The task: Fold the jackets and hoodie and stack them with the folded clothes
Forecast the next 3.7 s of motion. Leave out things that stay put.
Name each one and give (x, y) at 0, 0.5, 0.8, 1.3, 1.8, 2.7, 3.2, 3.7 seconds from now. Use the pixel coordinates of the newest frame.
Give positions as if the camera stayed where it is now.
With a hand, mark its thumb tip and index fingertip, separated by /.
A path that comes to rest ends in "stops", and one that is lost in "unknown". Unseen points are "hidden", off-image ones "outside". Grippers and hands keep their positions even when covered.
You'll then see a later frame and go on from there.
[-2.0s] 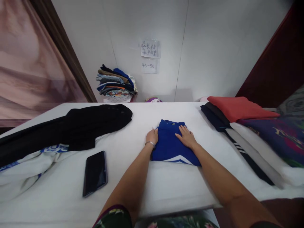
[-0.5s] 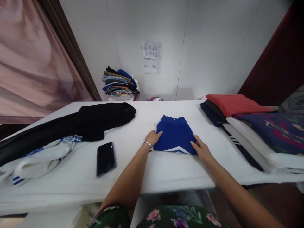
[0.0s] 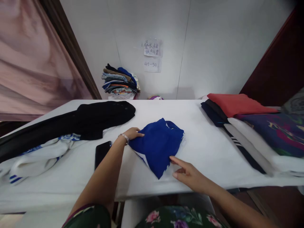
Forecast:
blue jacket with white stripes: (159, 144) (158, 149) (158, 149) (158, 149) (159, 148) (170, 147) stops
left hand: (146, 135)/(143, 132) (156, 141)/(153, 132) (159, 142)/(154, 134) (159, 141)/(154, 134) (155, 136)/(152, 133) (152, 135)/(147, 132) (153, 138)/(148, 132) (157, 137)/(146, 131)
right hand: (175, 171)/(171, 155) (151, 139)/(150, 129) (158, 136)/(158, 128) (167, 131)/(168, 127) (176, 133)/(181, 128) (183, 135)/(183, 126) (171, 133)/(172, 126) (198, 138)/(198, 134)

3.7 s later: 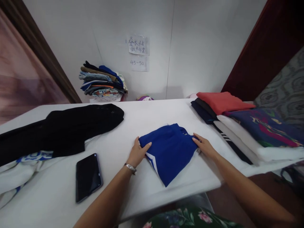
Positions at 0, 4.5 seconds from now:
blue jacket with white stripes: (169, 150) (273, 112)
right hand: (192, 138)/(192, 133) (298, 118)/(292, 114)

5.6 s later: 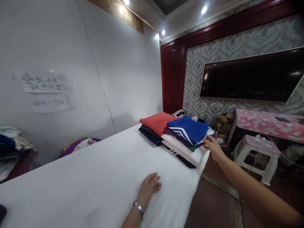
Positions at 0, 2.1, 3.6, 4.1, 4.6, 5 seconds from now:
black blazer with crest: hidden hidden hidden hidden (89, 221) (98, 223)
left hand: (159, 176)/(158, 175) (168, 187)/(167, 184) unknown

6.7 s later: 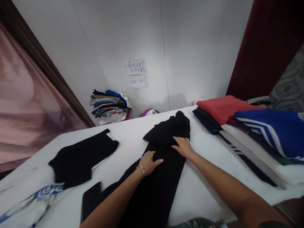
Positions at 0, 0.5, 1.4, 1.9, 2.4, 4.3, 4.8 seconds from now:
black blazer with crest: (159, 172) (158, 167) (160, 165) (160, 165) (154, 164) (167, 183) (172, 179)
left hand: (162, 159)/(156, 152) (158, 155)/(155, 153) (166, 138)/(157, 143) (159, 135)/(157, 135) (135, 130)/(133, 133) (135, 158)/(133, 153) (133, 161)/(130, 154)
right hand: (172, 145)/(172, 138) (220, 143)/(222, 140) (211, 150)/(209, 144) (207, 152)/(205, 146) (207, 152)/(206, 146) (215, 166)/(218, 169) (225, 158)/(219, 157)

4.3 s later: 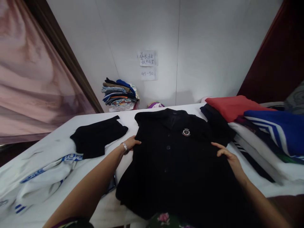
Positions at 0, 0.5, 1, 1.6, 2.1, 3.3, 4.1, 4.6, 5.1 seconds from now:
black blazer with crest: (171, 165) (175, 164) (174, 158) (169, 151) (170, 156) (169, 163) (171, 162) (169, 159) (170, 158)
left hand: (143, 141)/(141, 137) (141, 144)/(137, 139) (147, 126)/(139, 119) (133, 114)/(126, 115) unknown
right hand: (216, 156)/(219, 158) (227, 151)/(221, 150) (196, 123)/(199, 122) (191, 108)/(192, 105) (189, 142)/(186, 138) unknown

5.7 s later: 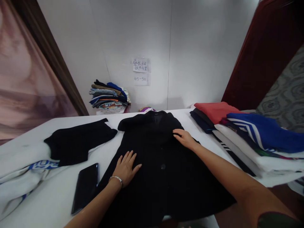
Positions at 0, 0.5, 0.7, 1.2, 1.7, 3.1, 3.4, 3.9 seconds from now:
black blazer with crest: (162, 165) (161, 165) (162, 165) (160, 163) (163, 159) (148, 162) (147, 160) (149, 157)
left hand: (140, 165)/(136, 154) (140, 165)/(136, 155) (139, 165)/(136, 155) (170, 152)/(169, 153) (194, 157)/(191, 153) (122, 103)/(123, 104) (121, 110)/(120, 110) (128, 135)/(131, 132)
right hand: (174, 137)/(171, 134) (165, 146)/(164, 131) (171, 155)/(167, 147) (180, 146)/(179, 150) unknown

